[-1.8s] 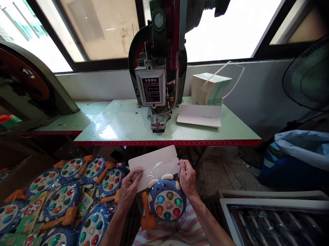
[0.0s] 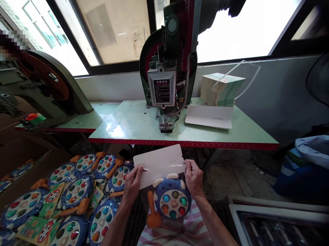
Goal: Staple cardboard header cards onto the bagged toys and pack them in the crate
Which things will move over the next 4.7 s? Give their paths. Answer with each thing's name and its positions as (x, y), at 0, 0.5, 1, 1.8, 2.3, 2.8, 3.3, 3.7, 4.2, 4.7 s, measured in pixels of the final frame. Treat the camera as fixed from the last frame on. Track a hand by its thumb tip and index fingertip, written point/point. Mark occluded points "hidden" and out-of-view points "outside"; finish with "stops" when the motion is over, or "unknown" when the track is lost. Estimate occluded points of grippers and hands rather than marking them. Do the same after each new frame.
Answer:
bagged blue toy with orange hammer: (170, 201) (163, 198) (166, 198) (167, 199) (167, 198) stops
printed cardboard header card: (159, 164) (151, 160) (157, 160) (157, 160) (157, 156) (156, 155) (157, 155) (158, 157) (158, 163) (160, 161)
left hand: (142, 167)/(145, 173) (136, 167)/(139, 168) (138, 163)/(130, 155) (139, 169)/(138, 166) (137, 167)/(138, 163) (135, 167)/(137, 165) (136, 166)/(138, 165) (136, 168)/(136, 162) (137, 169)/(139, 167) (142, 170)/(141, 163)
right hand: (186, 161)/(183, 164) (181, 157)/(177, 162) (182, 157)/(178, 161) (183, 157)/(180, 161) (182, 157)/(181, 159) (181, 155)/(182, 158) (182, 154)/(184, 155) (182, 156)/(180, 147) (183, 159)/(180, 157) (181, 158)/(182, 157)

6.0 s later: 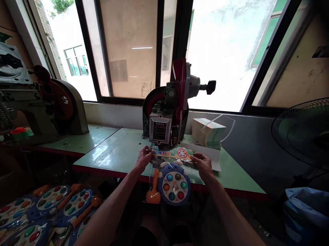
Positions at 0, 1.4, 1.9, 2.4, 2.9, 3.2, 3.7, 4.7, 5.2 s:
bagged blue toy with orange hammer: (172, 184) (158, 183) (145, 183) (141, 183) (139, 218) outside (86, 211) hidden hidden
printed cardboard header card: (172, 153) (158, 152) (146, 151) (141, 152) (141, 171) (139, 189) (124, 183) hidden hidden
left hand: (156, 151)/(150, 151) (144, 152)/(142, 154) (137, 153)/(137, 156) (132, 155)/(132, 158) (127, 176)/(128, 184) (113, 204)/(113, 208) (79, 238)/(95, 232) unknown
right hand: (190, 156)/(193, 155) (175, 152)/(179, 151) (164, 160)/(162, 166) (159, 159)/(157, 165) (155, 174)/(157, 186) (149, 193)/(152, 204) (111, 213)/(113, 212) unknown

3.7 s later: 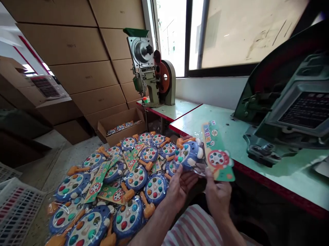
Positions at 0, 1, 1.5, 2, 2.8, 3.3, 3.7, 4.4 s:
bagged blue toy with orange hammer: (188, 155) (82, 197) (72, 212) (72, 212) (72, 212) hidden hidden hidden
printed cardboard header card: (216, 152) (118, 175) (105, 186) (105, 186) (105, 186) hidden hidden hidden
left hand: (184, 167)/(192, 171) (67, 206)/(62, 194) (54, 220)/(39, 217) (87, 209)/(83, 199) (235, 222)/(244, 225) outside unknown
right hand: (209, 168)/(205, 168) (131, 200)/(131, 194) (149, 201)/(148, 197) (159, 207)/(158, 203) outside outside outside outside

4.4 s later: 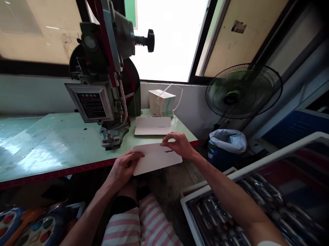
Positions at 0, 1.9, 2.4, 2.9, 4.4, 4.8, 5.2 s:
printed cardboard header card: (157, 157) (202, 139) (201, 138) (201, 137) (200, 135) stops
bunch of bagged blue toys: hidden outside outside outside hidden hidden (216, 220)
left hand: (139, 159)/(145, 158) (188, 138)/(188, 137) (189, 138)/(187, 136) (188, 137)/(187, 135) (188, 136)/(186, 135) stops
right hand: (160, 144)/(163, 145) outside outside outside unknown

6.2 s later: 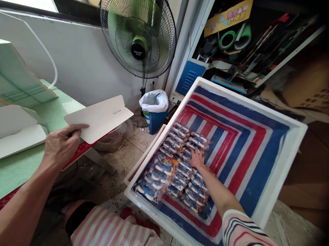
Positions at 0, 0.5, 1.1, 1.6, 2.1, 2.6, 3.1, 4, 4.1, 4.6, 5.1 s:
bunch of bagged blue toys: (196, 146) (196, 146) (196, 146) (196, 146) (198, 146) (199, 144) (200, 143) (207, 172) (204, 187) (185, 209) (183, 219)
bagged blue toy with orange hammer: hidden hidden hidden hidden hidden hidden hidden hidden hidden (195, 179) (185, 194)
left hand: (80, 132)/(85, 127) (81, 131)/(86, 126) (81, 130)/(85, 125) (82, 130)/(85, 126) (82, 129)/(85, 126) (82, 129)/(84, 126) (81, 130)/(86, 126) (80, 131)/(88, 127) (79, 132)/(87, 127) (75, 133)/(85, 127) (70, 134)/(80, 127)
right hand: (189, 159)/(191, 148) (188, 154)/(190, 148) (193, 153)/(192, 148) (191, 152)/(192, 140) (190, 153)/(189, 139) (191, 153)/(187, 143) (190, 151)/(189, 149) (221, 159)/(220, 160) (218, 171)/(216, 173) (184, 200)/(181, 197) unknown

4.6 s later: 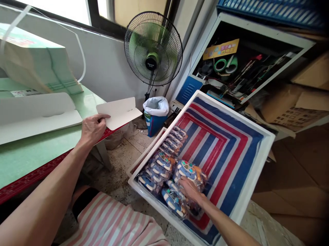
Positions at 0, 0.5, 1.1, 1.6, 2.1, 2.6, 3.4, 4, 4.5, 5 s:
printed cardboard header card: (119, 113) (119, 109) (141, 155) (107, 163) (88, 208) outside outside outside hidden hidden
bagged blue toy with orange hammer: (191, 172) (184, 178) (167, 191) (117, 178) (76, 245) outside outside hidden hidden outside
left hand: (105, 119)/(110, 117) (103, 119)/(107, 116) (130, 194)/(133, 169) (117, 195)/(104, 179) outside/(66, 234) outside unknown

